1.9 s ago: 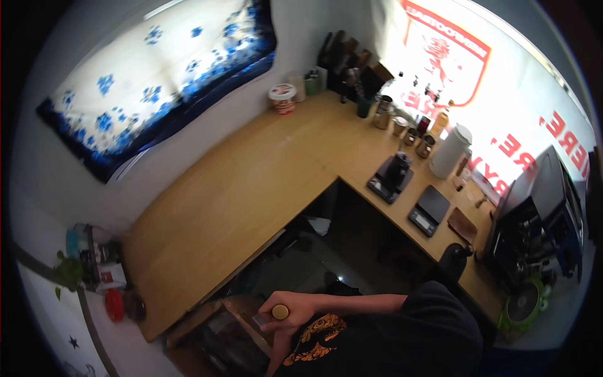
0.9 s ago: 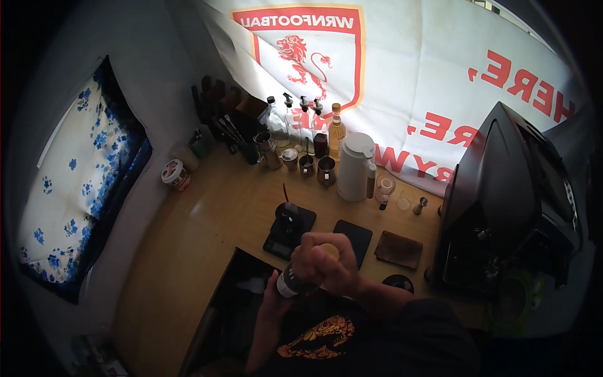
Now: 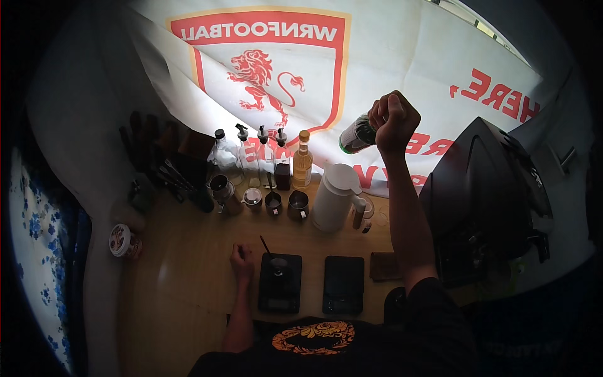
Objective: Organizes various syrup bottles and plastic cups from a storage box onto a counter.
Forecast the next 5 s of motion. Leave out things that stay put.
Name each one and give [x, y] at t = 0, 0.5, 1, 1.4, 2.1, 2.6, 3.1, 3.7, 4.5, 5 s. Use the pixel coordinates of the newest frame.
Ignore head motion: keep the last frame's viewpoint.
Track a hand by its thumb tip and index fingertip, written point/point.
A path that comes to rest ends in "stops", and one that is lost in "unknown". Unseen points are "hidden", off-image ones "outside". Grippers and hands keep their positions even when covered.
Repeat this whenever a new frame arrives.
green syrup bottle with gold cap: [360, 133] [331, 145] [329, 165] [324, 171] [319, 171] [321, 170] [321, 170] [322, 163] stops
left hand: [244, 243]/[246, 249] [241, 246]/[245, 253] [242, 248]/[245, 253] [239, 249]/[243, 254] [240, 249]/[243, 254] [240, 247]/[243, 252] [240, 246]/[243, 252] [241, 243]/[244, 248] [230, 298]/[233, 298] [270, 346]/[272, 345]
right hand: [391, 94]/[384, 115] [350, 103]/[347, 118] [333, 124]/[336, 134] [327, 132]/[332, 141] [323, 133]/[327, 142] [324, 133]/[328, 144] [324, 132]/[325, 143] [360, 156]/[356, 159] [317, 271]/[319, 278] [318, 314]/[321, 319]

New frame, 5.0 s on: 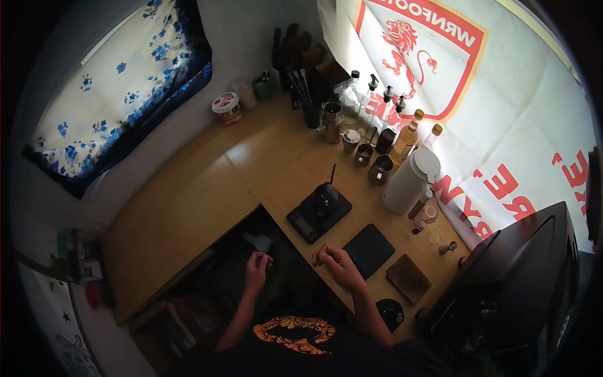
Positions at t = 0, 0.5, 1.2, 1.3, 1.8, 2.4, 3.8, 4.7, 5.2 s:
left hand: [265, 256]/[267, 257] [230, 289]/[226, 291] [193, 345]/[193, 348] [197, 351]/[197, 354] [213, 351]/[212, 353] [211, 354]/[208, 361] [225, 351]/[221, 359] [230, 351]/[228, 352] [217, 349]/[211, 353]
right hand: [323, 254]/[321, 261] [247, 272]/[252, 277] [181, 329]/[183, 325] [177, 333]/[178, 330] [181, 326]/[181, 322] [193, 329]/[194, 326] [187, 328]/[189, 324] stops

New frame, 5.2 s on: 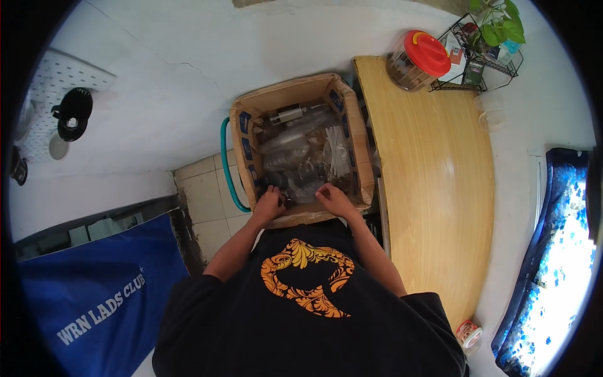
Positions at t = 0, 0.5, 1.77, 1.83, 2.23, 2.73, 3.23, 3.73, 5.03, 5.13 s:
amber syrup bottle with black cap: [282, 198] [289, 197] [277, 208] [275, 207] [295, 244] [325, 291] [355, 321] [337, 354] outside outside
left hand: [282, 208]/[277, 194] [294, 203]/[288, 186] [265, 159]/[284, 171] [267, 159]/[284, 175] [299, 204]/[308, 219] [332, 243]/[334, 263] [358, 279]/[359, 295] [363, 322]/[348, 332] [380, 364]/[382, 360] [381, 365]/[382, 361]
right hand: [317, 194]/[320, 192] [289, 203]/[285, 184] [264, 267]/[281, 272] [255, 271]/[273, 275] [272, 270]/[290, 281] [305, 335]/[319, 335] [364, 363]/[356, 359] outside outside outside

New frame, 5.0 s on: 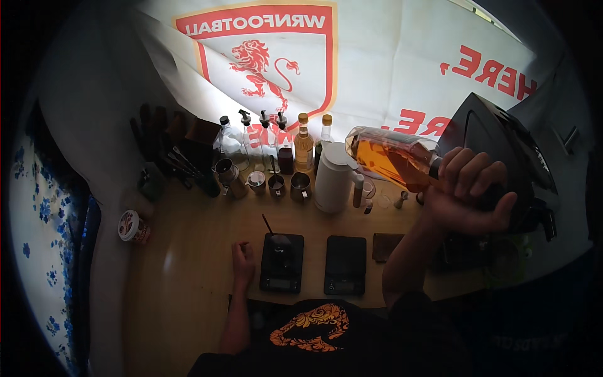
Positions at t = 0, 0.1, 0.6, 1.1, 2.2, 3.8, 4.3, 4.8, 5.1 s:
amber syrup bottle with black cap: [396, 160] [403, 132] [360, 128] [347, 140] [342, 141] [345, 137] [345, 137] hidden hidden
left hand: [248, 245]/[247, 245] [249, 239]/[247, 239] [242, 235]/[246, 240] [241, 237]/[245, 243] [242, 236]/[245, 241] [245, 280]/[247, 281] [235, 345]/[238, 344] outside outside
right hand: [517, 196]/[475, 192] [490, 144]/[457, 150] [384, 101]/[378, 117] [365, 114]/[354, 128] [354, 119]/[344, 132] [265, 307]/[271, 306] [238, 333]/[235, 328] outside outside

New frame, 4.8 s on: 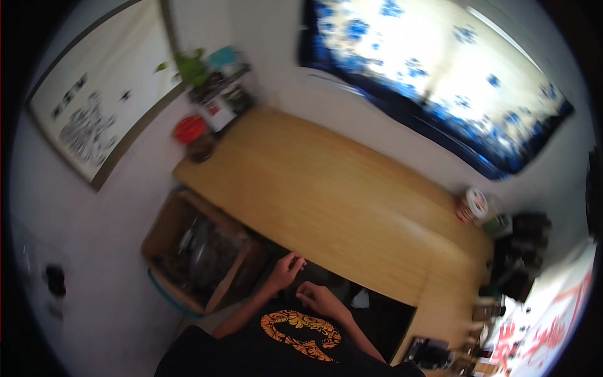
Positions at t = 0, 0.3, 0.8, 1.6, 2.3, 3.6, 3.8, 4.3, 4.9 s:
left hand: [300, 260]/[300, 262] [248, 280]/[246, 280] [241, 328]/[241, 331] [199, 296]/[197, 299] [199, 292]/[195, 293] [194, 278]/[192, 281] [195, 277]/[193, 281] [193, 280]/[192, 282] [193, 282]/[191, 283]
right hand: [299, 296]/[301, 292] [283, 278]/[285, 275] [268, 292]/[269, 286] [243, 267]/[246, 261] [247, 269]/[243, 263] [205, 240]/[208, 240] [206, 229]/[207, 230] [204, 221]/[204, 214] [206, 227]/[204, 220]

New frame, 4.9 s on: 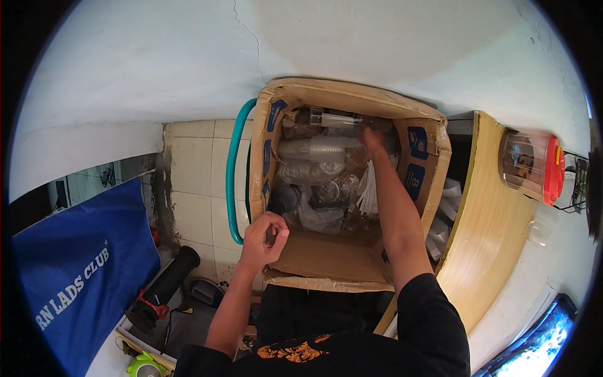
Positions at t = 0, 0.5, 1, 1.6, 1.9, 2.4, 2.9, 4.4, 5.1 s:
clear syrup bottle with black label and gold cap: [339, 120] [342, 121] [349, 123] [343, 125] [336, 125] [355, 205] [346, 306] outside outside
left hand: [286, 228]/[282, 226] [290, 228]/[286, 226] [295, 226]/[291, 225] [297, 225]/[292, 224] [297, 225]/[292, 223] [302, 217]/[294, 216] [287, 213]/[316, 210] [285, 265]/[315, 281] [343, 237]/[364, 275]
right hand: [363, 126]/[369, 114] [365, 122]/[375, 112] [362, 128]/[376, 121] [353, 138]/[356, 129] [343, 140]/[345, 121] [374, 186]/[373, 170] [376, 304]/[398, 308] outside outside

